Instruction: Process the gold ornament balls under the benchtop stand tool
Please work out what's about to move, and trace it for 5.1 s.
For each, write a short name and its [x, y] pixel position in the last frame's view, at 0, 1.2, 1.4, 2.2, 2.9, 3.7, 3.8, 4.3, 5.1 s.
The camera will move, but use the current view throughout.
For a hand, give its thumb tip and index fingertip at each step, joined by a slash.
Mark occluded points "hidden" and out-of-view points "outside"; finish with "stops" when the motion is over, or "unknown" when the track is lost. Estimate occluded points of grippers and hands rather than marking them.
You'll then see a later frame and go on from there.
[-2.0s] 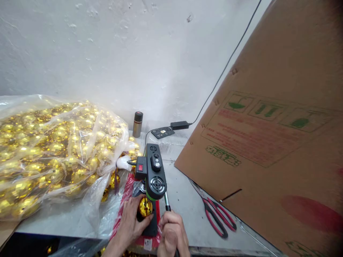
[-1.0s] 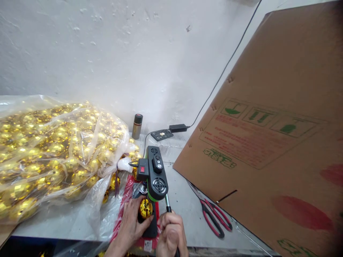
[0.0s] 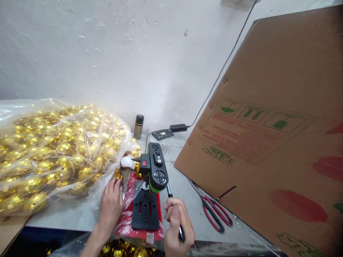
drill press lever with black grip: [174, 208] [179, 203] [179, 204] [172, 210] [171, 211] [177, 204] [178, 200] [174, 207] [178, 203]
gold ornament ball: hidden [141, 203] [143, 203] [146, 206] [147, 205] [148, 205] [146, 211] hidden hidden
gold ornament ball: hidden [122, 180] [122, 180] [122, 180] [122, 180] [122, 180] [122, 180] [123, 179] [142, 198]
left hand: [117, 191]/[121, 182] [142, 206]/[140, 193] [145, 209]/[145, 194] [146, 213]/[147, 198] [147, 212]/[147, 198] [148, 215]/[149, 197] [147, 223]/[145, 202] [126, 181]/[128, 174] [144, 199]/[140, 191]
right hand: [174, 207]/[166, 225] [178, 195]/[170, 212] [177, 197]/[169, 213] [175, 216]/[161, 225] [173, 218]/[161, 227] [176, 204]/[168, 219] [177, 199]/[170, 216] [174, 208]/[166, 224] [177, 198]/[169, 215]

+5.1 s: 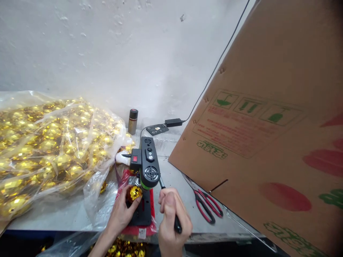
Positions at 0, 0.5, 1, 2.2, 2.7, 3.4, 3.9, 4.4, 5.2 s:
drill press lever with black grip: [168, 201] [168, 202] [167, 201] [163, 205] [163, 206] [162, 205] [163, 202] [163, 204] [169, 198]
gold ornament ball: [135, 194] [138, 200] [138, 202] [141, 200] [141, 200] [142, 200] hidden hidden hidden
gold ornament ball: [103, 187] [103, 187] [103, 187] [103, 187] [103, 187] hidden hidden [110, 188] [128, 194]
left hand: [137, 195]/[133, 186] [139, 205]/[135, 192] [138, 210]/[136, 194] [141, 208]/[141, 192] [141, 208]/[141, 192] [143, 208]/[143, 191] [104, 195]/[112, 185] [111, 187]/[112, 183] unknown
right hand: [168, 195]/[159, 213] [167, 201]/[157, 214] [167, 201]/[157, 214] [164, 215]/[153, 225] [162, 215]/[153, 223] [165, 211]/[155, 225] [164, 204]/[156, 223] [164, 207]/[156, 223] [167, 192]/[160, 212]

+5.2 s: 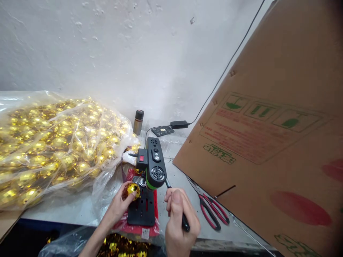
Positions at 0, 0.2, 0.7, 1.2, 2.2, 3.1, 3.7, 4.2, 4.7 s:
drill press lever with black grip: [175, 199] [174, 201] [173, 203] [168, 207] [167, 208] [169, 205] [171, 204] stops
gold ornament ball: [133, 193] [137, 195] [144, 199] [144, 200] [144, 200] hidden hidden hidden hidden
gold ornament ball: hidden hidden hidden hidden hidden hidden [132, 173] [131, 194] [140, 198]
right hand: [174, 194]/[166, 212] [173, 197]/[164, 213] [172, 202]/[164, 218] [170, 216]/[156, 223] [168, 215]/[156, 223] [170, 206]/[159, 225] [171, 204]/[161, 220] [175, 198]/[166, 219] [173, 202]/[164, 218]

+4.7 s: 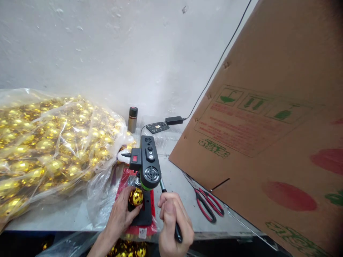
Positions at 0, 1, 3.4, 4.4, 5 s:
gold ornament ball: hidden hidden [129, 167] [139, 199] [140, 199]
left hand: [137, 203]/[136, 189] [142, 205]/[139, 192] [134, 169]/[132, 161] [140, 205]/[137, 189] [141, 206]/[140, 192]
right hand: [169, 202]/[160, 220] [166, 215]/[153, 227] [167, 208]/[155, 225] [170, 198]/[161, 217] [165, 215]/[151, 222]

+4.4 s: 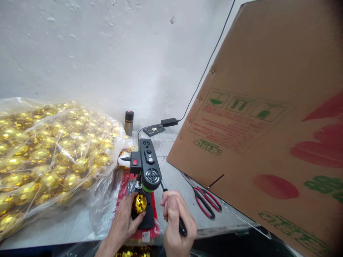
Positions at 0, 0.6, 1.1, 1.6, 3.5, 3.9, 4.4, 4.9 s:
drill press lever with black grip: [171, 203] [166, 208] [165, 207] [165, 208] [168, 206] [170, 205] stops
gold ornament ball: hidden hidden hidden hidden hidden [131, 200] [138, 200] [141, 201]
right hand: [172, 198]/[165, 218] [167, 216]/[155, 225] [168, 216]/[155, 224] [166, 215]/[153, 224] [169, 204]/[158, 221] [169, 198]/[161, 217] [170, 203]/[161, 218] [169, 203]/[161, 219]

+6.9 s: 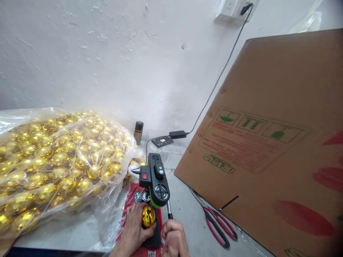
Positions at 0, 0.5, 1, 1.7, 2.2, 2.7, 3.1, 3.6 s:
drill press lever with black grip: hidden hidden [177, 223] [180, 221] [183, 217] [183, 219] [179, 224] [175, 226]
gold ornament ball: [148, 216] [136, 248] hidden hidden hidden hidden hidden hidden
gold ornament ball: [135, 168] [135, 168] [132, 174] [126, 209] [139, 214] [145, 214] [148, 217] [147, 217]
left hand: [149, 221]/[148, 206] [132, 207]/[131, 191] [138, 179]/[136, 172] [131, 207]/[126, 198] [141, 220]/[139, 203] [147, 222]/[148, 206] [150, 223]/[148, 210] [150, 224]/[148, 212]

